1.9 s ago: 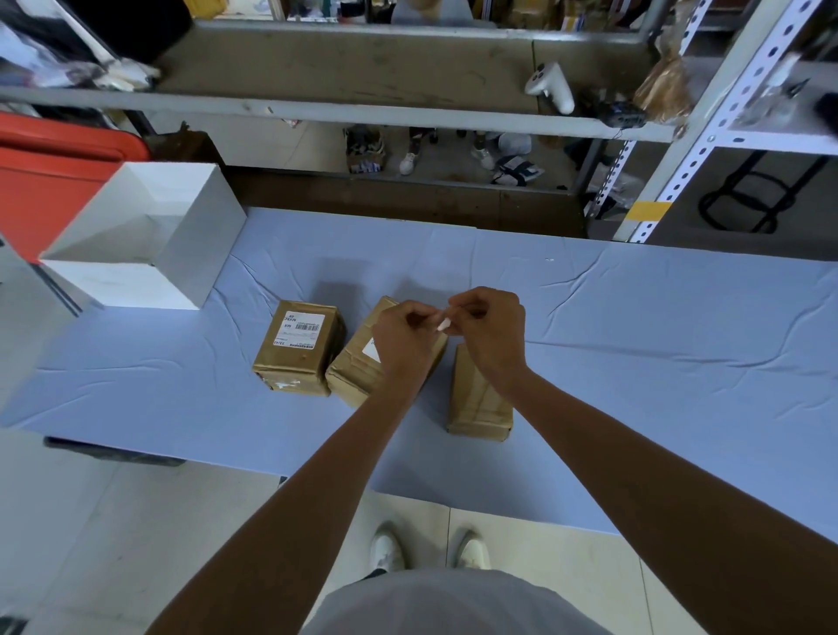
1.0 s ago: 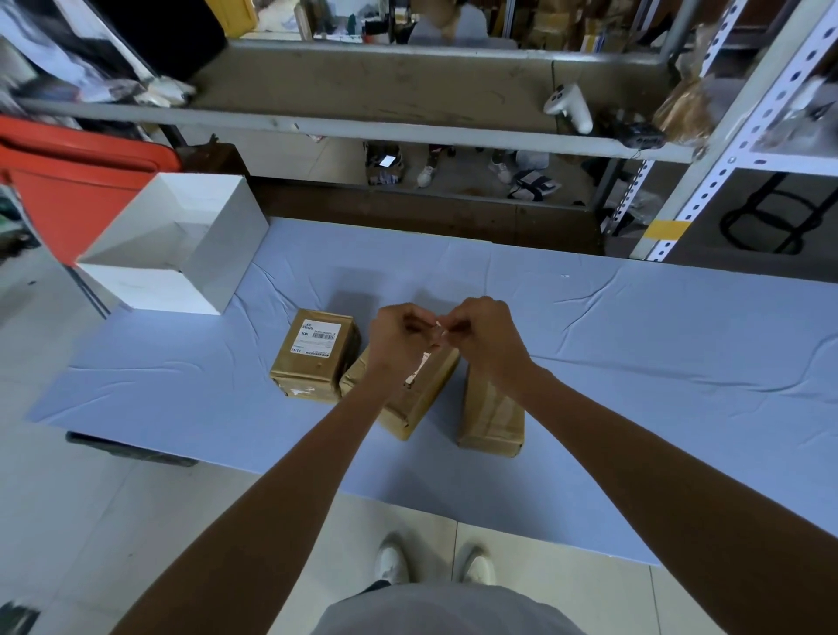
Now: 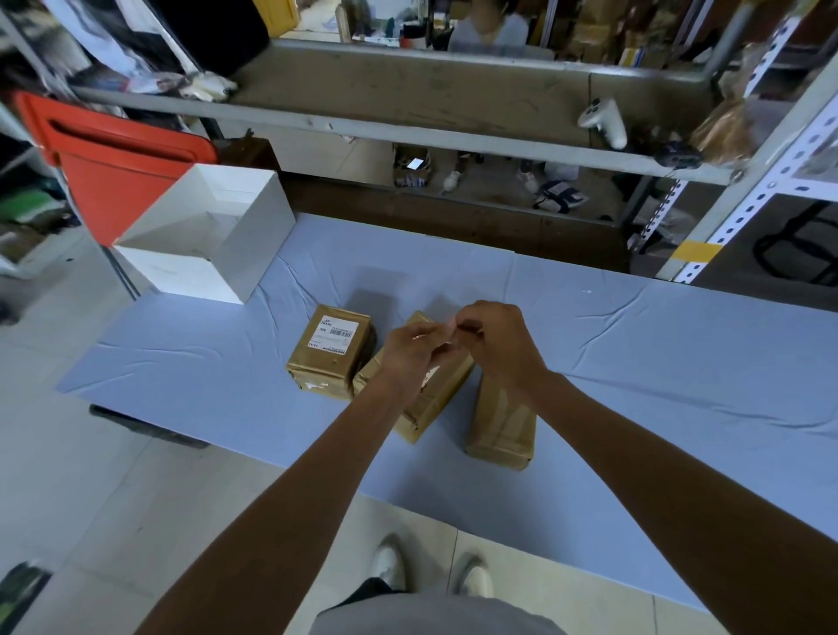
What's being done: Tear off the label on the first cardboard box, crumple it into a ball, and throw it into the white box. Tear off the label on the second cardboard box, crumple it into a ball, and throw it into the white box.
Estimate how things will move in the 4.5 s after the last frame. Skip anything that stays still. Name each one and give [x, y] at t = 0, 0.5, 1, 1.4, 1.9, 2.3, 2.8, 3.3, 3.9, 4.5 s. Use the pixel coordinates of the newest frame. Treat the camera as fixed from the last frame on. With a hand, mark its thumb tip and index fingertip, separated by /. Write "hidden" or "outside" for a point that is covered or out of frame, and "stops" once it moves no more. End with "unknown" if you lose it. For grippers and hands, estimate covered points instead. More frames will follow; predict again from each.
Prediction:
small crumpled white label: [452, 331] [431, 331] [425, 336] [391, 321] hidden hidden hidden hidden hidden hidden
large brown cardboard box: [423, 388] [423, 388] [423, 388] [423, 388] [423, 388] [423, 388] [423, 388] [423, 388] [423, 388] [413, 373]
left hand: [453, 323]/[456, 333] [430, 342]/[425, 332] [429, 342]/[420, 337] [393, 313]/[390, 306] [265, 254]/[253, 243] [163, 174]/[170, 183] [202, 207]/[203, 208] [290, 266]/[284, 276] [411, 353]/[409, 353] [407, 332]/[406, 318]
right hand: [455, 326]/[448, 335] [435, 357]/[432, 331] [433, 344]/[429, 338] [398, 316]/[397, 312] [282, 265]/[291, 257] [264, 241]/[271, 237] [277, 242]/[292, 236] [342, 289]/[357, 280] [471, 360]/[483, 347] [466, 344]/[471, 345]

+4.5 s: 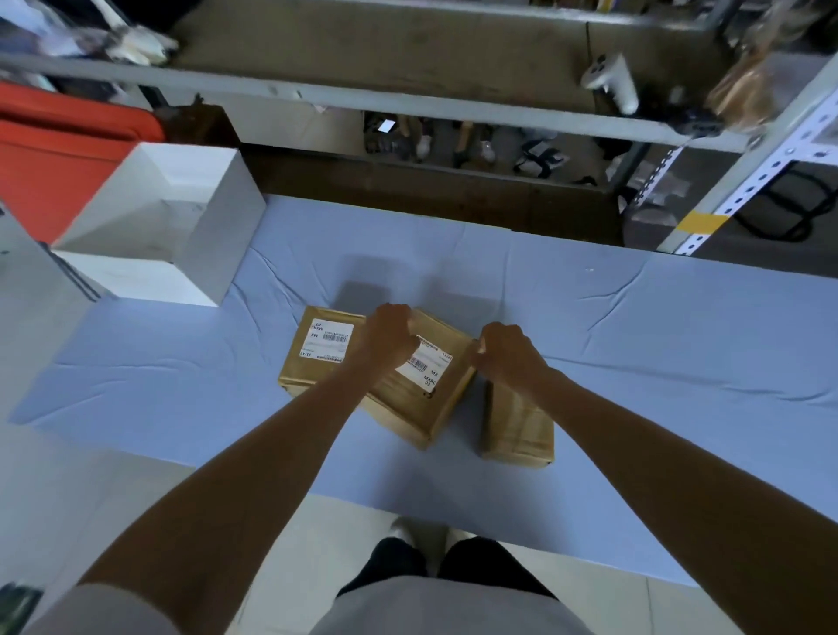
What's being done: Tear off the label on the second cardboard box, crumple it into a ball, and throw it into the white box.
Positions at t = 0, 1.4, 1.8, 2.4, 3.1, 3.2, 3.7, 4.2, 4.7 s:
large brown cardboard box: [418, 377] [438, 389] [437, 391] [440, 380] stops
left hand: [412, 339]/[409, 322] [415, 366]/[412, 327] [416, 367]/[408, 324] [410, 357]/[413, 330] [413, 367]/[420, 343] [412, 368]/[420, 344] [412, 373]/[424, 359] [410, 373]/[420, 342] [406, 371]/[413, 342]
right hand: [480, 349]/[483, 349] [480, 347]/[478, 342] [476, 355]/[480, 334] [474, 353]/[470, 331] [475, 353]/[472, 329] [474, 354]/[472, 333] [478, 354]/[473, 335] [478, 354]/[474, 338] [472, 350]/[468, 331]

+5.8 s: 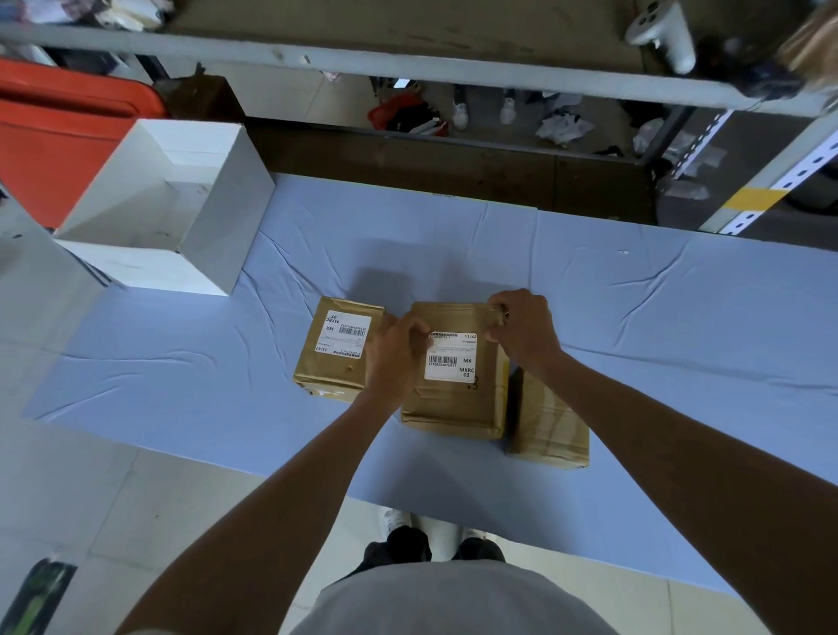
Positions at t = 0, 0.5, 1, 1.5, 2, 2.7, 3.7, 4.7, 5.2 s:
white barcode shipping label: [450, 357] [450, 357] [450, 357] [450, 357] [450, 357] [461, 355] [465, 366] [461, 375] [464, 383]
left hand: [429, 335]/[426, 333] [427, 328]/[425, 328] [435, 327]/[428, 327] [432, 330]/[429, 329] [430, 336]/[430, 332] [439, 338]/[433, 339] [442, 339]/[438, 344] stops
right hand: [494, 335]/[496, 316] [500, 327]/[502, 315] [508, 334]/[505, 325] [510, 332]/[510, 330] [512, 335]/[514, 331] [499, 335]/[490, 317] [503, 341]/[494, 319] [487, 368]/[505, 309] [489, 372]/[501, 329]

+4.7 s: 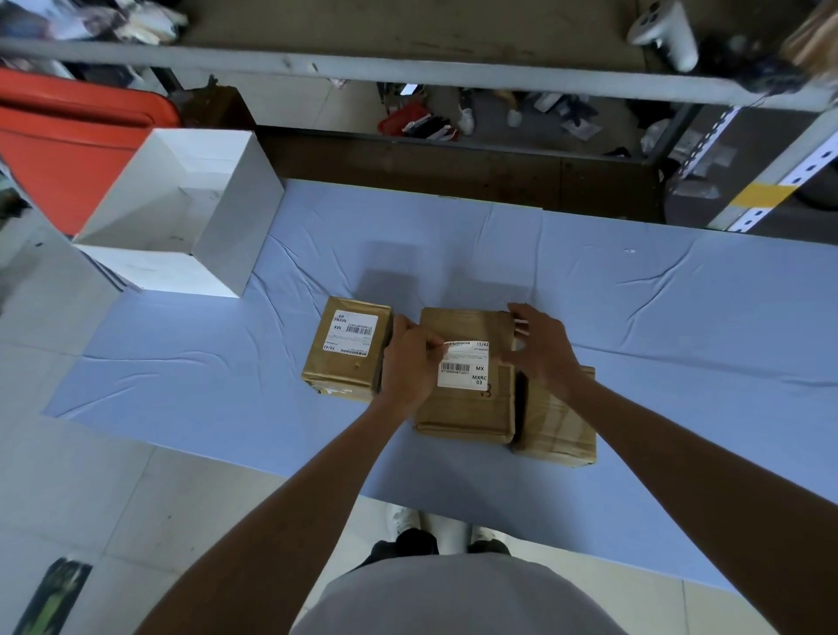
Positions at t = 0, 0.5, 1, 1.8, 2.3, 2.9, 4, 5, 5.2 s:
left hand: [441, 342]/[440, 342] [442, 344]/[442, 348] [442, 346]/[443, 352] [442, 347]/[442, 350] [445, 347]/[445, 351] [447, 346]/[445, 352] [445, 345]/[442, 356] [443, 348]/[441, 364] [443, 347]/[441, 364]
right hand: [492, 366]/[510, 307] [494, 370]/[507, 327] [489, 374]/[511, 314] [493, 371]/[509, 313] [493, 375]/[511, 314] [495, 367]/[511, 313] [507, 355]/[512, 312] stops

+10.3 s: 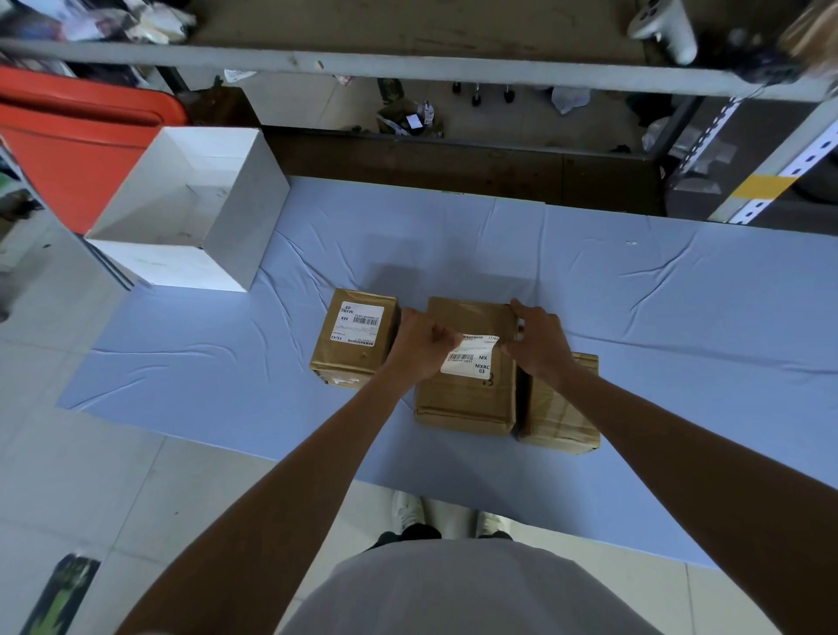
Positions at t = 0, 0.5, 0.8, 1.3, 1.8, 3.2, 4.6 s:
white barcode shipping label: [470, 356] [472, 356] [471, 357] [471, 357] [471, 357] [464, 341] [469, 306]
left hand: [458, 338]/[450, 352] [458, 338]/[447, 347] [458, 337]/[451, 348] [457, 336]/[454, 348] [455, 337]/[448, 349] [445, 322]/[444, 332] [461, 292]/[451, 290]
right hand: [504, 344]/[515, 298] [508, 347]/[516, 304] [508, 347]/[514, 312] [506, 348]/[516, 300] [502, 347]/[516, 301] [517, 357]/[518, 314] [491, 308]/[477, 302]

